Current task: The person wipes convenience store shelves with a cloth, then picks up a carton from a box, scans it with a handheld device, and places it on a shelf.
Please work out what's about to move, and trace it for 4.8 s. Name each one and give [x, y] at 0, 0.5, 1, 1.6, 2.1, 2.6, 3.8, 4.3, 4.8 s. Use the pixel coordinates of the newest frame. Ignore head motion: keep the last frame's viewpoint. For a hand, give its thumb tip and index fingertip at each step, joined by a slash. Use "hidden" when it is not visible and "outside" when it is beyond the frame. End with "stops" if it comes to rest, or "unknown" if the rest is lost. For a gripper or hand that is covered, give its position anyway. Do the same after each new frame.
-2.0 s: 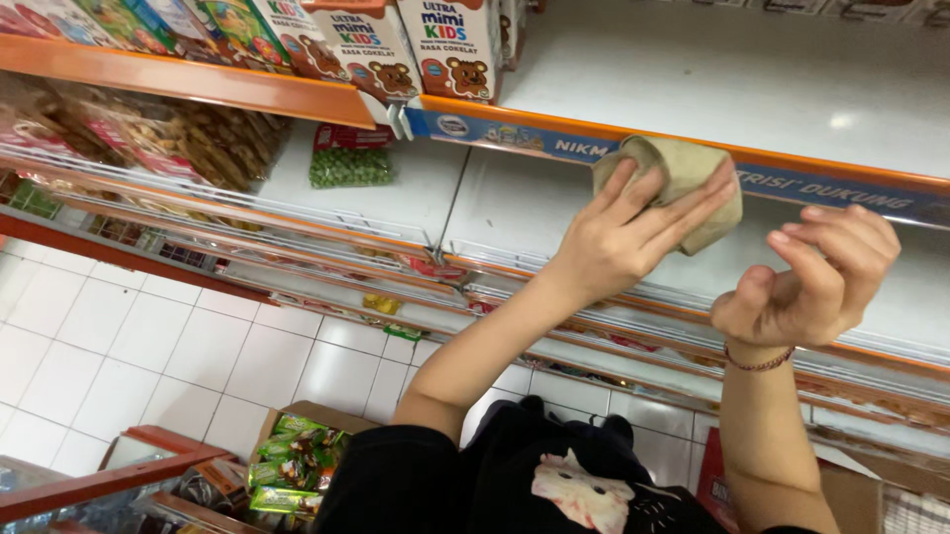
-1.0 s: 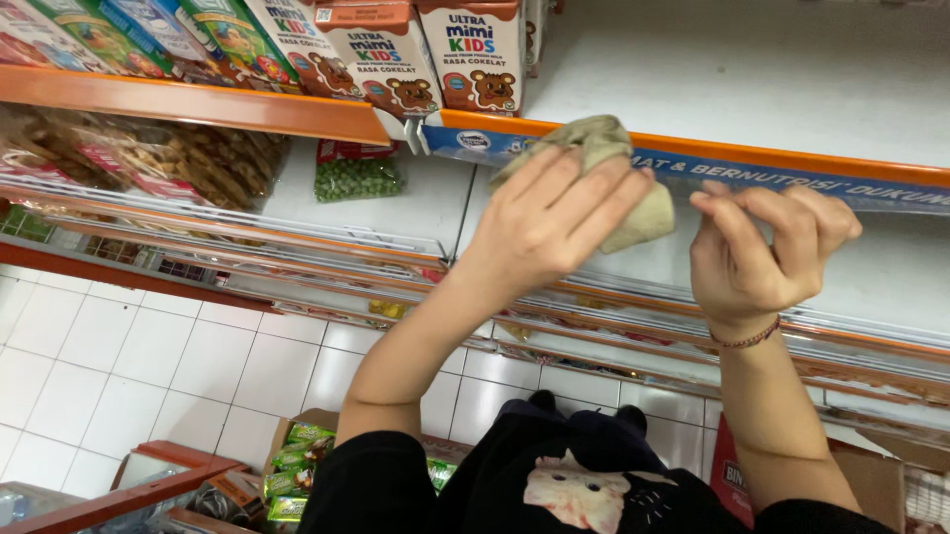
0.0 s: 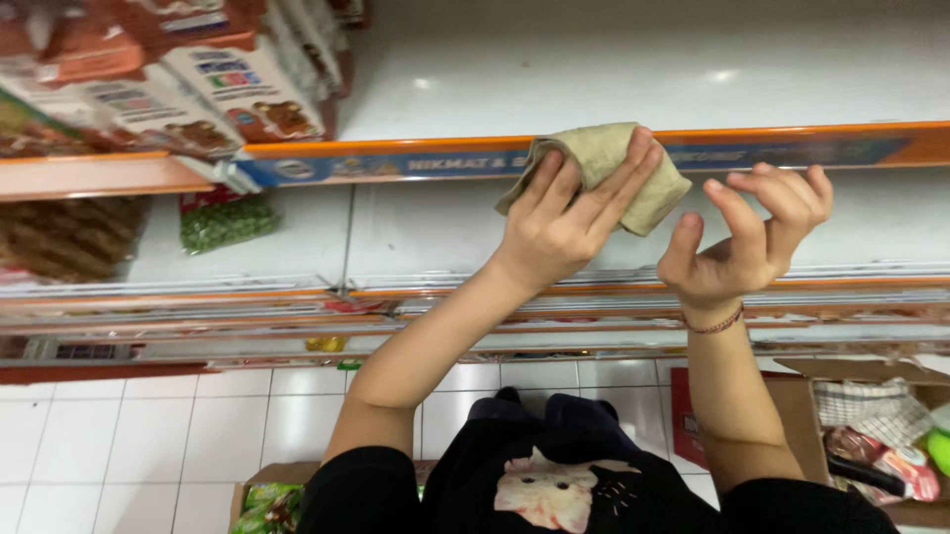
khaki cleaning cloth: [597, 169] [922, 181] outside outside outside outside outside outside [934, 241]
left hand: [605, 180]/[652, 144] [912, 198]/outside outside outside outside outside outside outside [919, 272]/outside
right hand: [695, 210]/[707, 185] outside outside outside outside outside outside outside outside

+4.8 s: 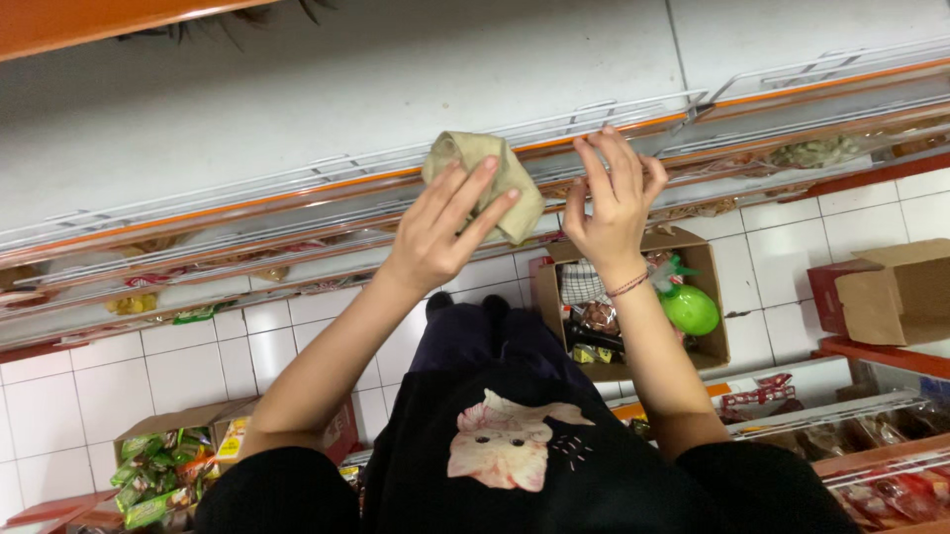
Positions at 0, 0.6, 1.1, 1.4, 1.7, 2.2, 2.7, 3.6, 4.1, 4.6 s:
khaki cleaning cloth: [481, 178] [573, 222] [676, 234] [504, 268] [337, 275] [422, 256] [486, 255] [370, 270] [173, 272] [373, 229]
left hand: [489, 210]/[511, 187] [582, 245]/[595, 211] [673, 262]/[697, 221] [510, 279]/[527, 256] [353, 296]/[358, 281] [425, 274]/[441, 256] [478, 272]/[488, 250] [380, 281]/[376, 259] [218, 275]/[168, 263] [378, 263]/[382, 235]
right hand: [586, 185]/[583, 148] [625, 256]/[623, 228] [693, 286]/[704, 265] [609, 279]/[612, 260] [531, 279]/[526, 261] [516, 300]/[511, 280] [550, 293]/[547, 274] [484, 308]/[476, 293] [351, 298]/[335, 286] [332, 293]/[323, 276]

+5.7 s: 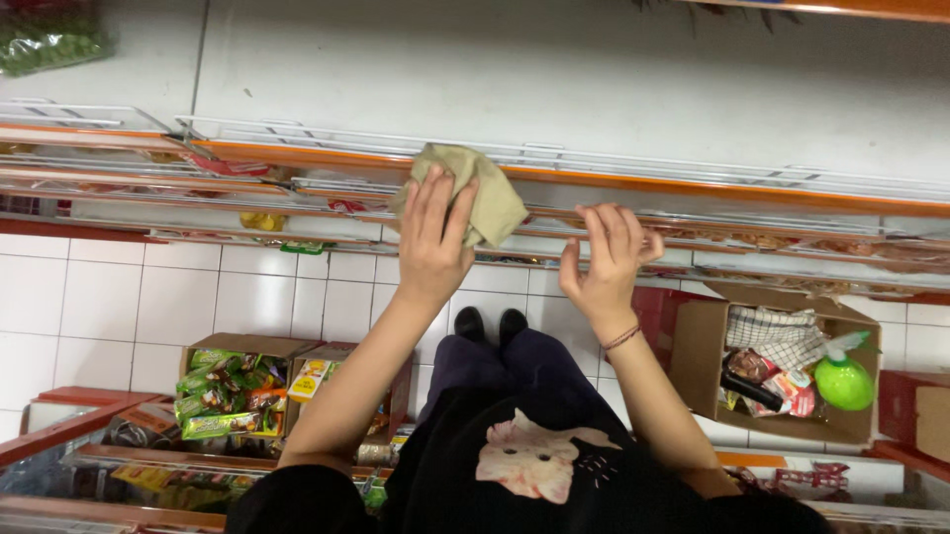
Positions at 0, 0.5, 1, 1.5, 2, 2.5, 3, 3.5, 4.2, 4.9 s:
khaki cleaning cloth: [469, 193] [542, 214] [405, 202] [230, 185] [234, 172] [337, 178] [345, 176] [509, 202] [750, 227] outside
left hand: [458, 225]/[471, 180] [554, 236]/[566, 201] [422, 216]/[432, 188] [276, 197]/[272, 168] [283, 193]/[276, 161] [376, 193]/[370, 167] [401, 195]/[386, 164] [531, 228]/[551, 202] [730, 249]/[777, 229] [944, 275]/outside
right hand: [574, 244]/[579, 213] [569, 253]/[582, 219] [526, 249]/[520, 233] [430, 240]/[421, 229] [402, 233]/[394, 215] [412, 234]/[406, 214] [450, 246]/[444, 225] [562, 271]/[564, 253] [840, 277]/[858, 257] outside

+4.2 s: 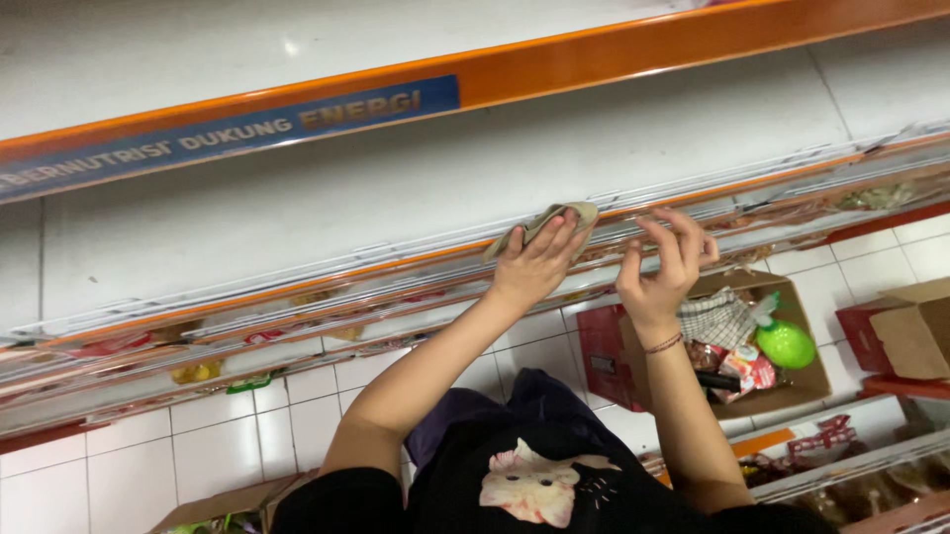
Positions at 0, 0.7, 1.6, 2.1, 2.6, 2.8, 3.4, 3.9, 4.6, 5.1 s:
khaki cleaning cloth: [552, 224] [776, 196] outside [922, 457] [881, 497] [876, 493] [889, 481] stops
checkered cloth: [715, 319] [715, 319] [715, 319] [715, 319] [715, 319] [715, 319] [715, 319] [738, 426] [701, 374] [676, 393]
orange yogurt drink carton: hidden hidden hidden hidden [803, 470] [788, 469] [838, 477] [812, 495] [809, 474] [833, 503]
left hand: [566, 245]/[590, 219] [735, 220]/[778, 194] [907, 323]/[934, 285] [811, 428]/[827, 412] [775, 463]/[802, 467] [770, 463]/[787, 462] [815, 481]/[853, 481] [762, 432]/[759, 392] [768, 389]/[767, 370] [747, 445]/[761, 421]
right hand: [636, 246]/[637, 225] [807, 241]/[825, 219] [906, 334]/[921, 307] [872, 457]/[889, 461] [827, 493]/[846, 504] [818, 485]/[838, 496] [838, 474]/[812, 461] [826, 486]/[804, 477] [823, 479]/[816, 468] [854, 515]/[839, 491]

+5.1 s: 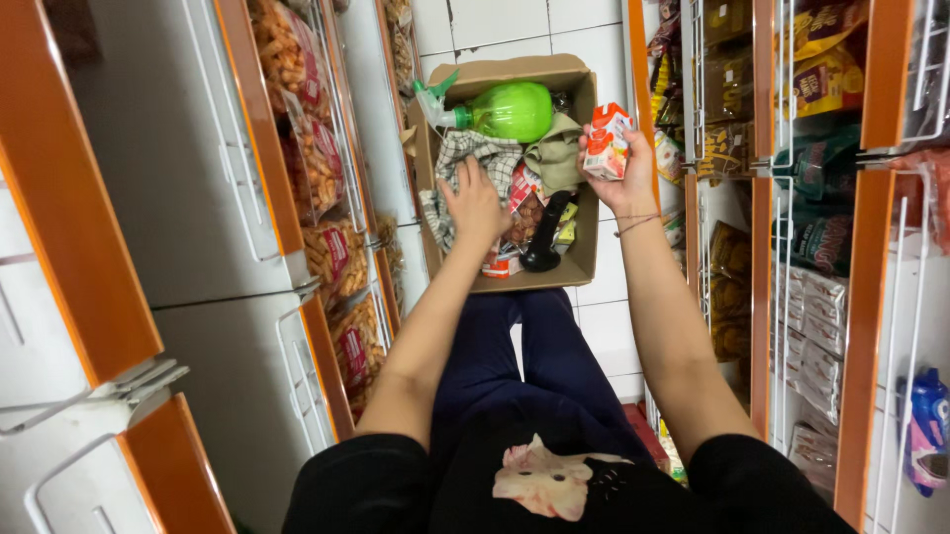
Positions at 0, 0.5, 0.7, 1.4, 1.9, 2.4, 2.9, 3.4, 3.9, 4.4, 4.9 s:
khaki cleaning cloth: [555, 154] [555, 154] [589, 156] [699, 268] [541, 476] outside outside outside outside outside [418, 415]
checkered cloth: [466, 175] [438, 176] stops
orange yogurt drink carton: [606, 142] [631, 160] [628, 161] [658, 146] [588, 279] [446, 338] [364, 393] [196, 425] [157, 500] [100, 507] [531, 284]
left hand: [499, 210]/[480, 176] [562, 133]/[560, 115] [568, 128]/[561, 118] [600, 182]/[601, 130] [550, 346]/[517, 297] [552, 495]/[519, 468] [295, 532]/[175, 524] outside outside outside [460, 385]/[430, 342]
right hand: [627, 131]/[600, 122] [654, 149]/[629, 136] [651, 148]/[625, 137] [687, 172]/[634, 156] [647, 264]/[576, 204] [516, 361]/[425, 288] [363, 375]/[303, 344] [193, 451]/[142, 377] outside/[143, 430] outside/[154, 411] [573, 292]/[500, 209]

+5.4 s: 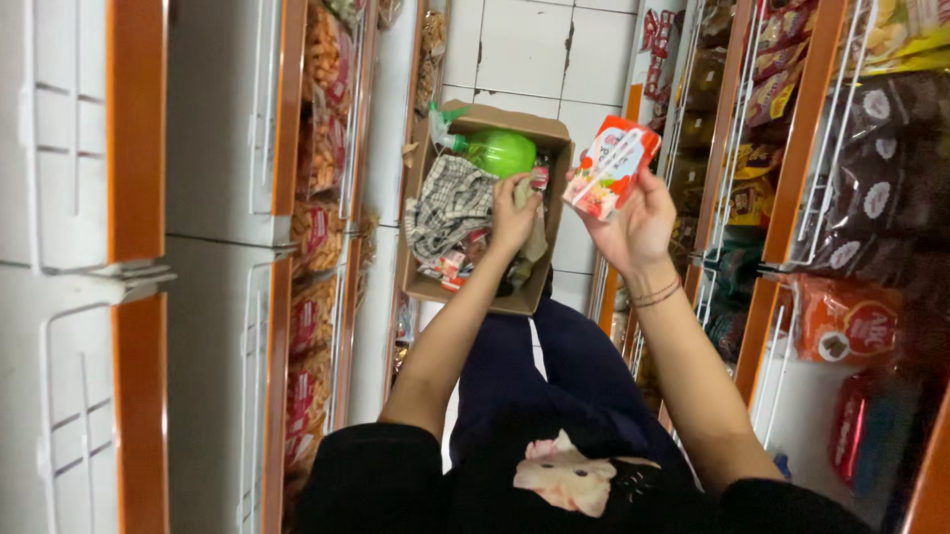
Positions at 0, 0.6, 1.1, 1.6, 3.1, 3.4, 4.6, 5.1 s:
khaki cleaning cloth: [528, 223] [533, 176] stops
checkered cloth: [450, 205] [431, 187] [442, 177] [514, 195] [479, 239] [437, 208] [480, 179] [480, 179]
orange yogurt drink carton: [610, 168] [573, 155] [546, 179] hidden hidden [511, 243] [605, 192] [588, 216]
black handheld barcode scanner: [479, 253] [479, 253] [479, 253] [479, 253] [479, 253] [479, 253] [536, 212] [506, 229]
left hand: [537, 193]/[527, 175] [476, 194]/[460, 149] [426, 184]/[392, 150] [534, 294]/[509, 262] [509, 350]/[493, 322] [453, 281]/[442, 247] [522, 250]/[521, 243] [516, 248]/[525, 235]
right hand: [646, 164]/[603, 140] [570, 152]/[564, 135] [542, 186]/[547, 142] [534, 217]/[497, 197] [530, 254]/[477, 211] [552, 220]/[480, 209] [609, 177]/[595, 169] [590, 202]/[582, 200]

